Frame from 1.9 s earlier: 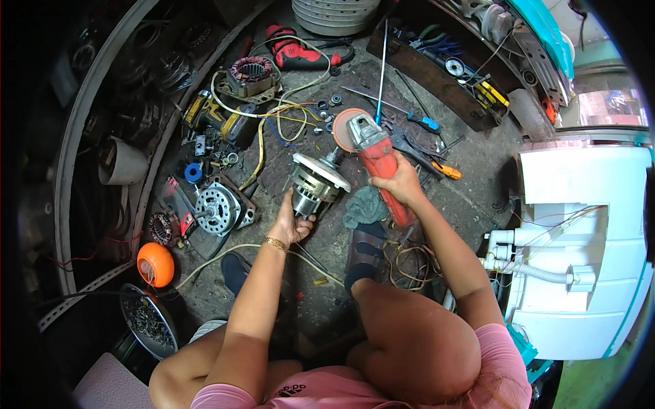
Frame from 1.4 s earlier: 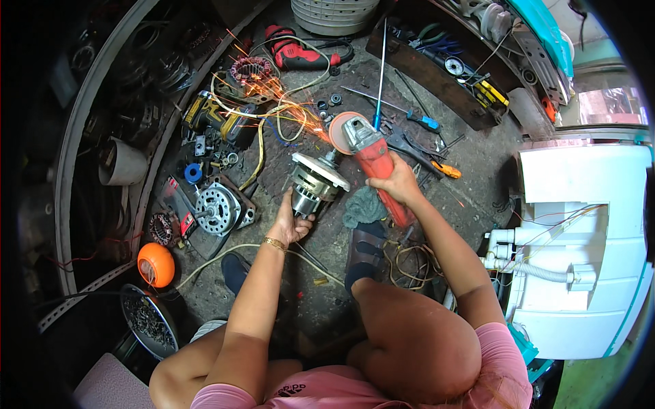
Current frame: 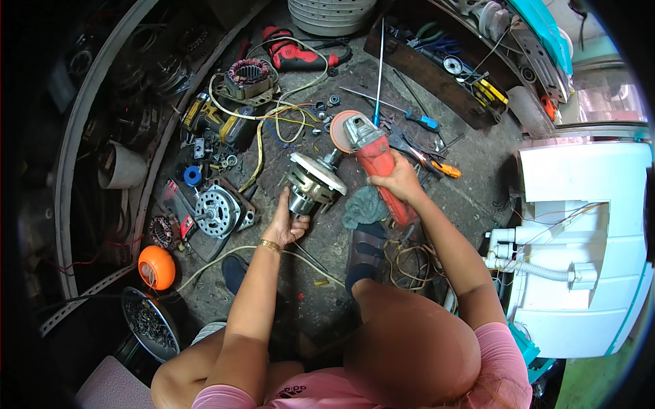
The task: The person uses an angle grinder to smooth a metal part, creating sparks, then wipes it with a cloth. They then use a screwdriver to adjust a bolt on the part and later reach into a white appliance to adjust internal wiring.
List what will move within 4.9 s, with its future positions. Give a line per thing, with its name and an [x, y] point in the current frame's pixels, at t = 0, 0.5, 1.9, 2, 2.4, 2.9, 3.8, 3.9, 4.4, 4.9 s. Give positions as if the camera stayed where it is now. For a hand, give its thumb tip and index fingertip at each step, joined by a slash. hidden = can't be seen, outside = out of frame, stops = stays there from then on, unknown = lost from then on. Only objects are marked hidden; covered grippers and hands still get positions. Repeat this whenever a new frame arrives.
red angle grinder: [377, 161] [373, 163] [372, 163] [375, 163] [374, 164] [377, 162] [429, 156] [424, 159] [456, 166] [459, 180]
metal motor rotor with end cover: [308, 189] [307, 189] [308, 189] [308, 189] [307, 190] [306, 189] [289, 192] stops
white disc with metal hub: [320, 170] [319, 169] [319, 169] [319, 168] [318, 169] [317, 168] [292, 167] stops
left hand: [285, 185]/[310, 205] [284, 185]/[309, 204] [284, 183]/[308, 207] [285, 183]/[308, 207] [283, 183]/[307, 209] [282, 183]/[307, 208] [352, 226]/[340, 215] [382, 219]/[371, 201] [415, 226]/[401, 194] [425, 235]/[421, 222]
right hand: [369, 181]/[383, 152] [368, 184]/[381, 157] [368, 185]/[382, 157] [369, 184]/[383, 155] [370, 187]/[385, 157] [370, 183]/[385, 155] [392, 144]/[404, 129] [388, 146]/[398, 131] [399, 162]/[412, 147] [431, 193]/[412, 177]

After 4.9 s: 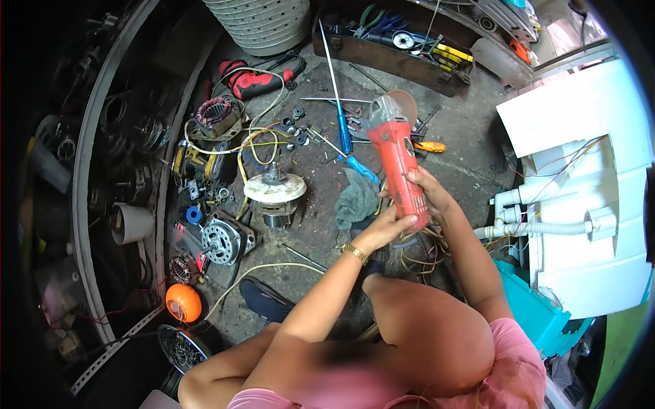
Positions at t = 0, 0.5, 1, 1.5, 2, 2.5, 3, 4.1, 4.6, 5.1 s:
red angle grinder: [397, 162] [462, 153] [466, 144] [467, 155] stops
metal motor rotor with end cover: [276, 209] [276, 209] [276, 209] [276, 209] [276, 209] [276, 209] [276, 209] [276, 209] [283, 206] [291, 205]
white disc with metal hub: [274, 185] [274, 185] [274, 185] [274, 185] [274, 185] [274, 185] [274, 185] [274, 185] [285, 183] [297, 176]
left hand: [416, 220]/[413, 206] [362, 238]/[359, 226] [342, 240]/[338, 230] [412, 207]/[410, 199] [437, 213]/[424, 206] [434, 213]/[416, 206] [441, 214]/[422, 206] [286, 233]/[257, 225] [298, 219]/[272, 212] [293, 227]/[290, 207]
right hand: [409, 176]/[390, 164] [446, 181]/[471, 162] [447, 161]/[475, 155] [467, 186]/[472, 184] [454, 212]/[451, 214] [436, 209]/[439, 209] [441, 217]/[449, 220] [354, 192]/[363, 168] [278, 187]/[296, 167] [295, 174]/[301, 157]

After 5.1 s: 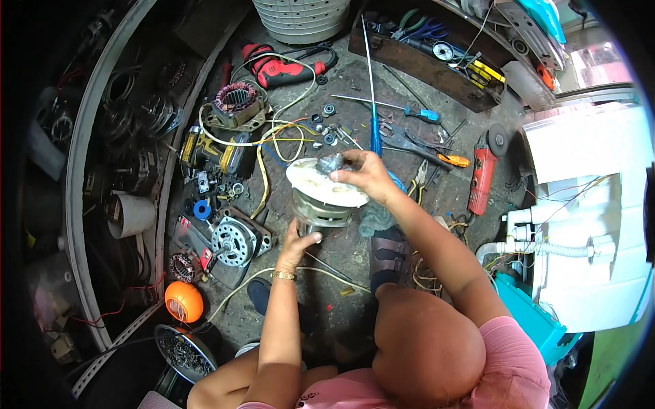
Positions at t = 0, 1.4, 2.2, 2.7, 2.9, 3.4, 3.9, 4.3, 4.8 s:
metal motor rotor with end cover: [321, 212] [351, 205] [327, 232] [267, 190] [247, 239] outside outside outside outside
white disc with metal hub: [327, 180] [364, 169] [461, 109] [363, 185] stops
left hand: [316, 233]/[311, 210] [339, 233]/[324, 196] [313, 233]/[336, 228] [291, 249]/[249, 186] [313, 310]/[218, 243] outside outside outside outside
right hand: [330, 180]/[333, 160] [377, 168]/[377, 146] [462, 112]/[460, 88] [385, 191]/[401, 155] [457, 170]/[477, 135] unknown

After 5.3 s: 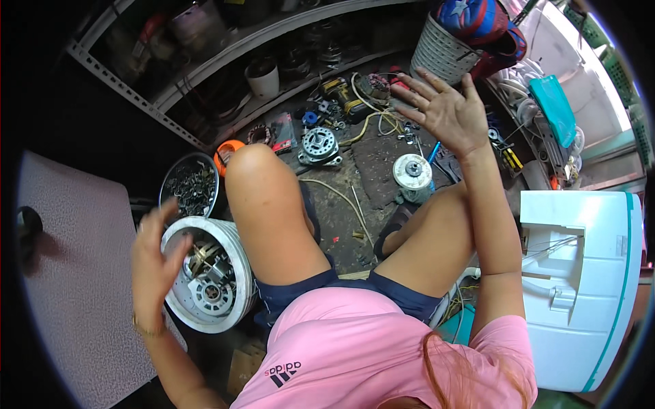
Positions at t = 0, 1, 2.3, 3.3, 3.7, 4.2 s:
grey-green cloth: hidden hidden [432, 138] [415, 158] stops
left hand: [193, 241]/[182, 207] [389, 86]/[384, 82] [397, 77]/[404, 62] [410, 115]/[426, 95] stops
right hand: [471, 73]/[418, 69] [447, 203]/[451, 209] [438, 89]/[431, 98] [411, 109]/[412, 93] [411, 110]/[411, 100] [412, 111]/[412, 104]

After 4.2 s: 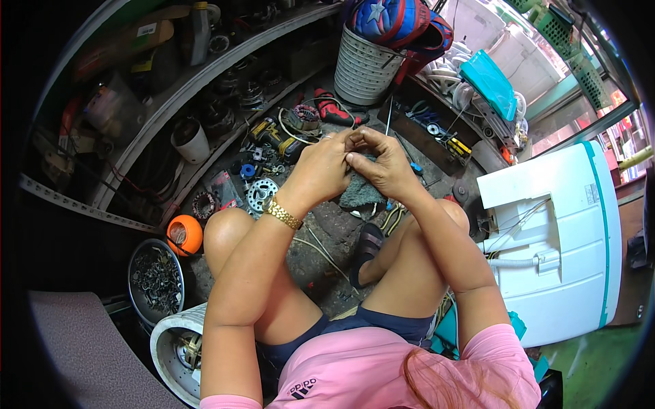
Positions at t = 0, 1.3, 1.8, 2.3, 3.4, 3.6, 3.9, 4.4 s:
grey-green cloth: [361, 189] [365, 178] [359, 222] stops
left hand: [346, 163]/[359, 135] [266, 146]/[255, 116] [278, 397]/[269, 391] [288, 398]/[279, 391] [276, 389]/[271, 390] [273, 388]/[269, 387] [280, 399]/[272, 398] [272, 408]/[261, 401]
right hand: [347, 159]/[345, 150] [360, 149]/[370, 134] [368, 165]/[366, 150] [368, 174]/[361, 158] [376, 189]/[366, 175] [375, 189]/[365, 176] [375, 192]/[364, 179] [423, 142]/[417, 128]

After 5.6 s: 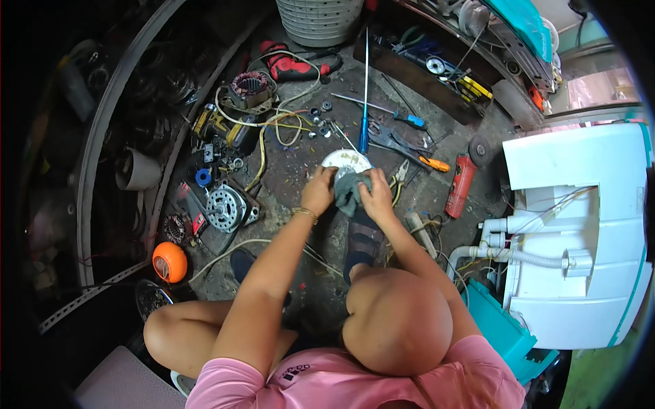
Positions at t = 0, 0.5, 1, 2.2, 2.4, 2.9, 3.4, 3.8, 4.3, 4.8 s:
white disc with metal hub: [346, 167] [354, 174] [334, 157] [204, 190] [209, 208] [219, 206] [224, 206] stops
grey-green cloth: [351, 191] [377, 206] [398, 242] stops
left hand: [332, 190]/[336, 169] [345, 190]/[344, 165] [340, 174]/[336, 146] [200, 205]/[194, 177] [209, 224]/[203, 196] [224, 220]/[210, 195] [227, 222]/[215, 195] [220, 218]/[214, 199] [220, 216]/[210, 207] [224, 221]/[217, 205]
right hand: [358, 185]/[365, 177] [388, 199]/[398, 189] [405, 240]/[414, 221] [417, 233]/[424, 219] [416, 232]/[423, 218] [416, 232]/[423, 218] [415, 232]/[423, 217] [415, 231]/[422, 216] [414, 231]/[421, 216] [408, 233]/[417, 218]

